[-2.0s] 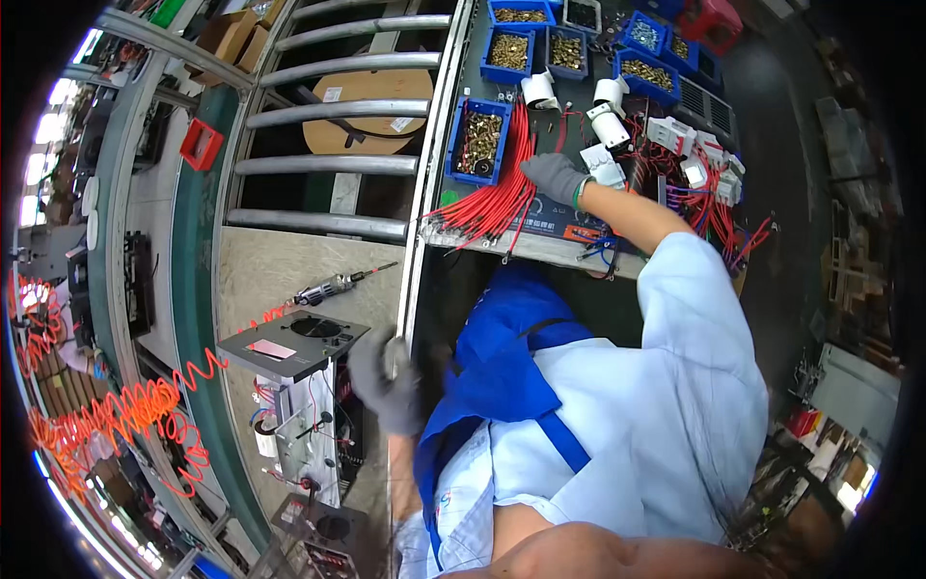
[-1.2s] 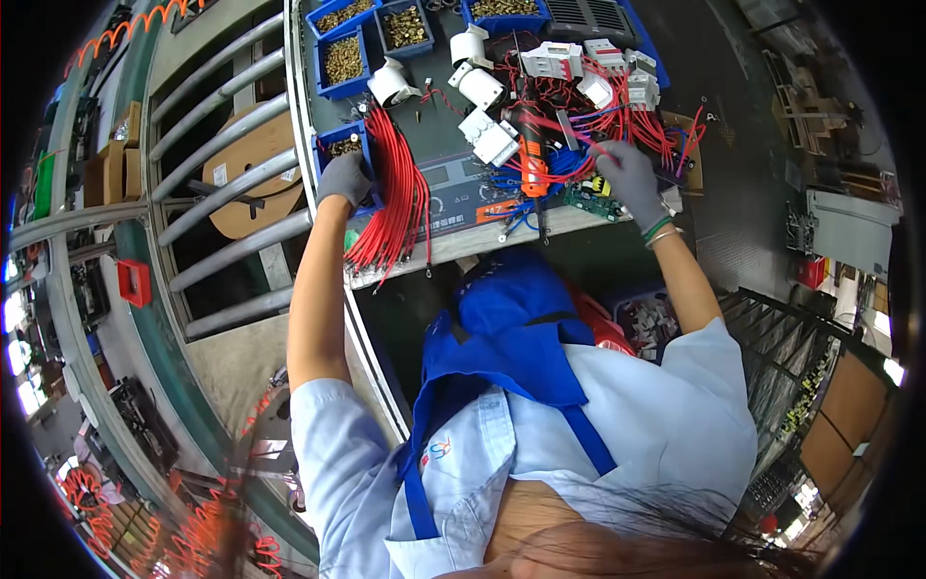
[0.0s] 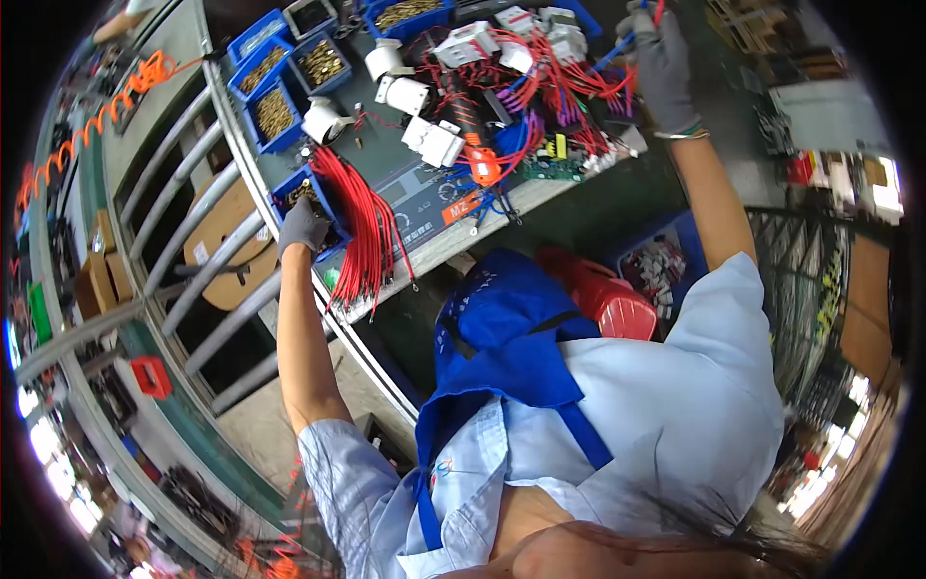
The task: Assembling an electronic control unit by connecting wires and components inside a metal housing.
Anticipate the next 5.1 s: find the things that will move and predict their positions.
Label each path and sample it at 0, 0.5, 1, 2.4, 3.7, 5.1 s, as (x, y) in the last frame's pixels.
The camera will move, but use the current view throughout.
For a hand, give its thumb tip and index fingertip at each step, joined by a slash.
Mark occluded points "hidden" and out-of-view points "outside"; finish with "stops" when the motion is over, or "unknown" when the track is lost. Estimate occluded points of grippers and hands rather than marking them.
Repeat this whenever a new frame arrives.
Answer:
thick red cable with ring terminals: (658, 14) (625, 83) (605, 90) (627, 68) outside (310, 531)
blue cable with ring terminals: (619, 49) (606, 114) (582, 133) (627, 81) (643, 40) (335, 555)
thin red wire: hidden hidden hidden hidden outside (402, 518)
thin black and red wire with white connector: hidden hidden hidden (601, 142) (589, 135) (391, 558)
left hand: (322, 219)/(310, 208) (310, 214)/(307, 209) (270, 206)/(280, 208) (625, 149)/(598, 146) (586, 121)/(586, 131) (414, 568)/(421, 554)
right hand: (635, 20)/(625, 15) (626, 132)/(632, 139) (611, 147)/(616, 142) (628, 100)/(631, 111) outside (359, 546)/(370, 547)

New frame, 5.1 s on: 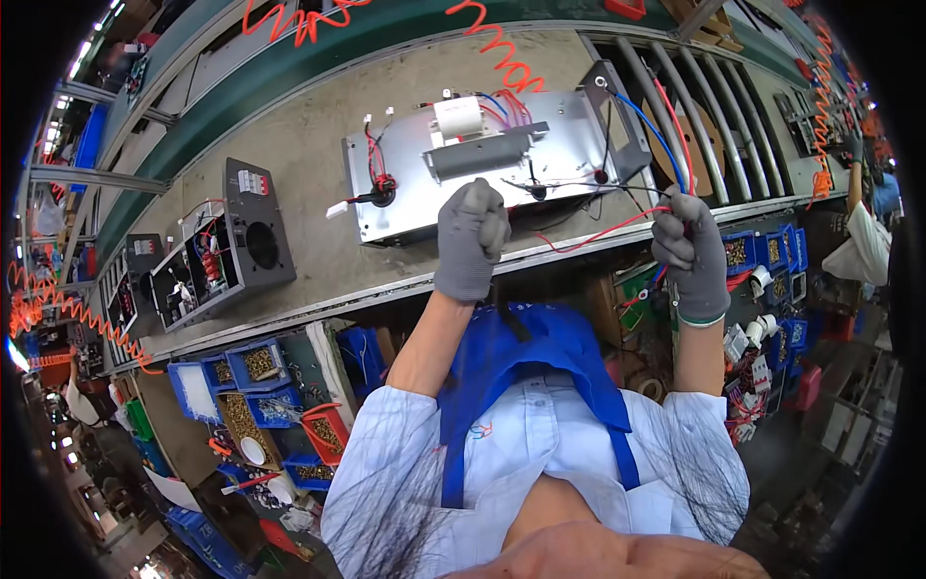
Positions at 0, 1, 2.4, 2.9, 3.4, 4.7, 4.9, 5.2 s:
thick red cable with ring terminals: (677, 138) (538, 65) outside (609, 32) (416, 10) (411, 31) (425, 44) (426, 47)
blue cable with ring terminals: (658, 140) (547, 90) outside outside (414, 34) (421, 49) (437, 68) (436, 71)
thin red wire: (605, 232) hidden (566, 43) (560, 29) hidden (510, 28) (469, 47) (418, 77)
thin black and red wire with white connector: (579, 184) (567, 156) hidden (405, 251) (455, 35) (405, 64) (403, 67) (378, 108)
left hand: (480, 184)/(499, 208) (558, 167)/(553, 170) (260, 224)/(266, 214) (395, 256)/(405, 255) (355, 89)/(374, 94) (391, 82)/(401, 92) (377, 84)/(387, 92) (352, 108)/(361, 109)
right hand: (681, 197)/(683, 213) (560, 114)/(560, 125) outside outside (452, 24)/(460, 37) (433, 36)/(449, 36) (445, 42)/(455, 47) (444, 53)/(447, 57)

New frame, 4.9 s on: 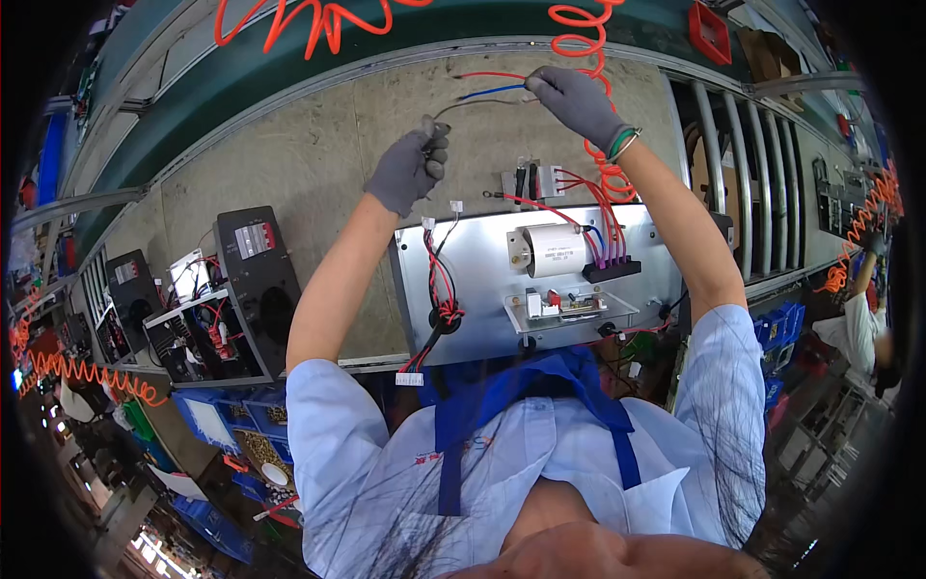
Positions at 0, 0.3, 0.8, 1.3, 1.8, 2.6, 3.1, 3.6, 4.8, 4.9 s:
thick red cable with ring terminals: (499, 75) (494, 72) (472, 115) (437, 129) (424, 128) (437, 126) (443, 161) (459, 101) (543, 151) hidden
blue cable with ring terminals: (495, 90) (490, 89) (472, 134) (442, 139) (445, 152) (467, 162) (446, 177) (483, 156) (432, 175) (463, 150)
thin red wire: (562, 102) (478, 113) (425, 124) (400, 148) (389, 150) hidden hidden hidden (388, 160) (408, 165)
thin black and red wire with white connector: (463, 104) (420, 147) (373, 153) (354, 191) (341, 187) (436, 207) (400, 221) (269, 249) (328, 245) (372, 212)
left hand: (424, 121)/(436, 133) (383, 144)/(396, 145) (344, 161)/(356, 149) (333, 192)/(348, 178) (343, 189)/(356, 179) (411, 191)/(436, 190) (376, 203)/(400, 200) (242, 259)/(259, 257) (371, 208)/(397, 201) (391, 221)/(424, 203)
right hand: (531, 84)/(538, 88) (521, 91)/(519, 90) (502, 122)/(502, 122) (466, 139)/(461, 135) (440, 136)/(442, 130) (425, 169)/(437, 147) (432, 201)/(451, 171) (462, 117)/(475, 94) (404, 208)/(413, 187) (432, 193)/(448, 179)

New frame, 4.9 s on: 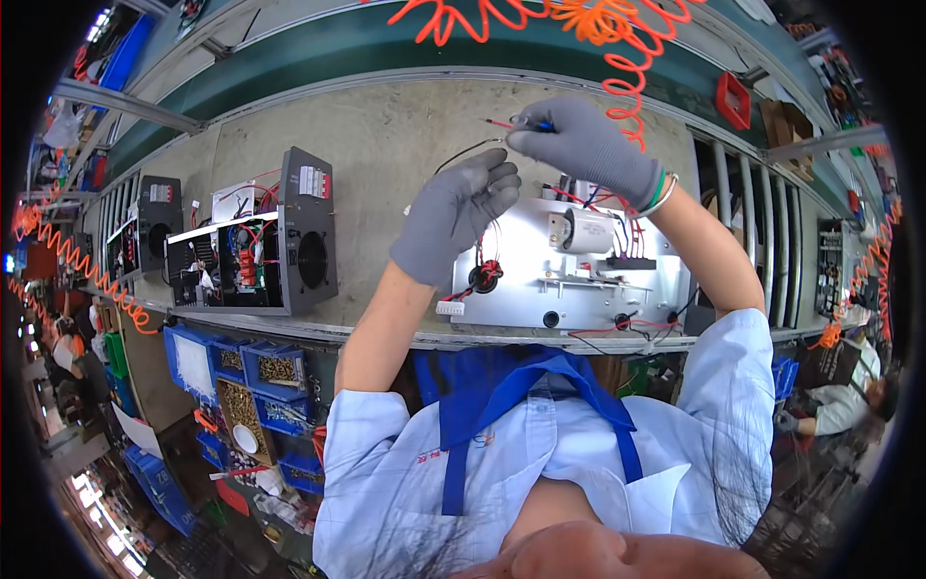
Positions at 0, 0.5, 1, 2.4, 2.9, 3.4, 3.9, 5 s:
blue cable with ring terminals: (541, 126) (594, 151) (568, 174) (550, 172) (559, 172) (568, 147) (573, 149) (681, 162)
thin red wire: (501, 124) (527, 146) (511, 149) (519, 149) (516, 147) hidden hidden (531, 138)
thin black and red wire with white connector: (463, 152) (455, 211) (424, 221) (516, 189) (505, 246) (512, 245) (535, 227) (518, 244)
left hand: (480, 158)/(503, 158) (529, 192)/(539, 177) (532, 209)/(524, 193) (515, 199)/(506, 184) (513, 208)/(520, 210) (525, 191)/(517, 178) (541, 185)/(523, 171) (537, 203)/(535, 180)
right hand: (516, 146)/(525, 145) (564, 176)/(569, 179) (541, 196)/(548, 192) (537, 185)/(554, 193) (535, 212)/(522, 190) (541, 189)/(534, 171) (565, 179)/(543, 166) (566, 190)/(575, 185)

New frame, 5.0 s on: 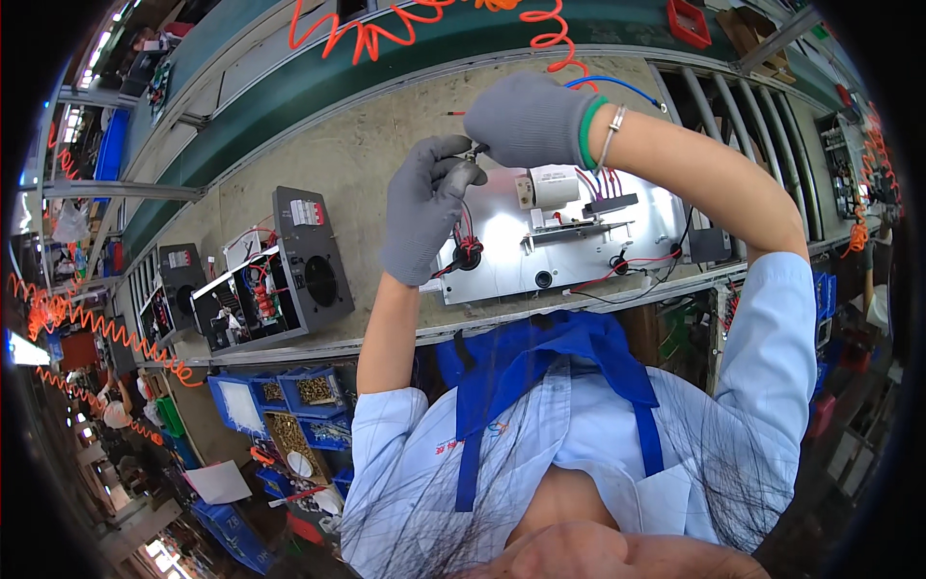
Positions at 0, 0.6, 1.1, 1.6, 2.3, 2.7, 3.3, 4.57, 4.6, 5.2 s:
blue cable with ring terminals: (608, 81) (453, 75) (556, 87) (563, 86) (532, 77) (538, 87) (523, 78) (504, 86) (505, 85) (477, 77)
thin red wire: (457, 113) (525, 104) stops
thin black and red wire with white connector: (466, 210) (456, 196) (512, 187) (516, 181) (512, 174) (530, 167) (520, 148) (510, 178) (512, 178) hidden
black rectifier block with wires: (612, 204) (612, 204) (612, 204) (621, 183) (616, 145) (617, 127) (618, 101) (612, 109) (611, 130) (640, 115)
left hand: (470, 167)/(465, 148) (452, 111)/(459, 119) (552, 135)/(553, 146) (552, 135)/(552, 148) (549, 129)/(546, 136) (566, 113)/(569, 119) (550, 95)/(556, 105) (550, 133)/(553, 139) (551, 133)/(554, 140) (567, 133)/(561, 127)
right hand: (500, 147)/(510, 140) (495, 52)/(470, 39) (575, 168)/(569, 162) (586, 146)/(574, 146) (568, 120)/(553, 119) (577, 107)/(564, 98) (594, 137)/(584, 127) (590, 137)/(576, 126) (591, 134)/(577, 120) (579, 142)/(577, 143)

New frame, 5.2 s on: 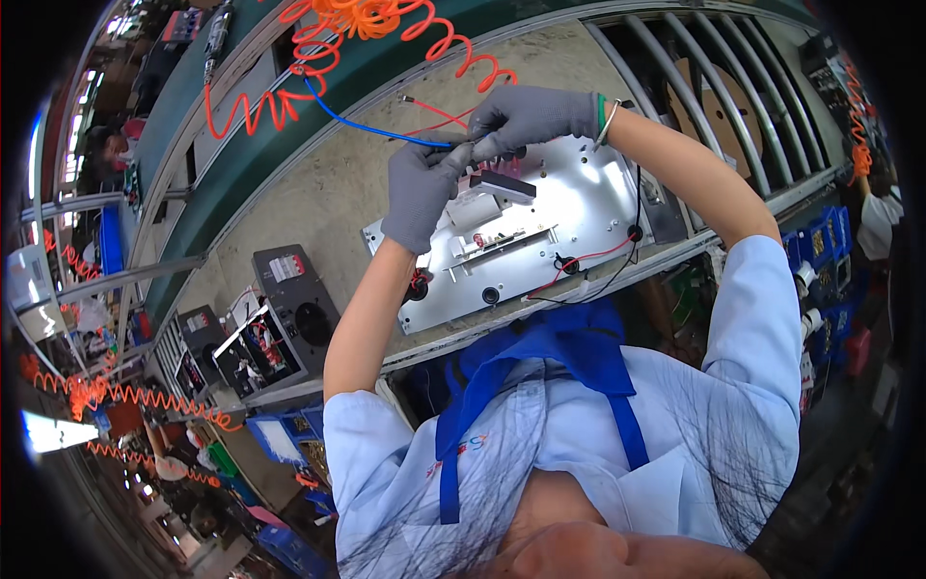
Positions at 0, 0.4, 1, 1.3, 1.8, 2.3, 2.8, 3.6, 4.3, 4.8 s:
blue cable with ring terminals: (362, 127) (348, 160) (420, 241) (430, 284) (445, 283) (459, 282) (473, 281) (466, 239) (548, 227) (577, 256)
thin black and red wire with white connector: hidden hidden hidden hidden (503, 163) (491, 185) (488, 186) (480, 134) (549, 195) (559, 208)
left hand: (467, 150)/(464, 143) (456, 157)/(458, 138) (476, 145)/(474, 144) (478, 163)/(472, 147) (488, 153)/(464, 162) (468, 155)/(445, 162) (471, 145)/(449, 158) (481, 152)/(478, 179) (581, 219)/(565, 240) (499, 215)/(448, 193)
right hand: (481, 155)/(487, 153) (470, 144)/(470, 138) (489, 133)/(479, 128) (489, 134)/(483, 134) (477, 143)/(482, 145) (475, 149)/(475, 141) (471, 136)/(477, 142) (455, 111)/(457, 109) (507, 177)/(500, 177) (509, 181)/(501, 182)

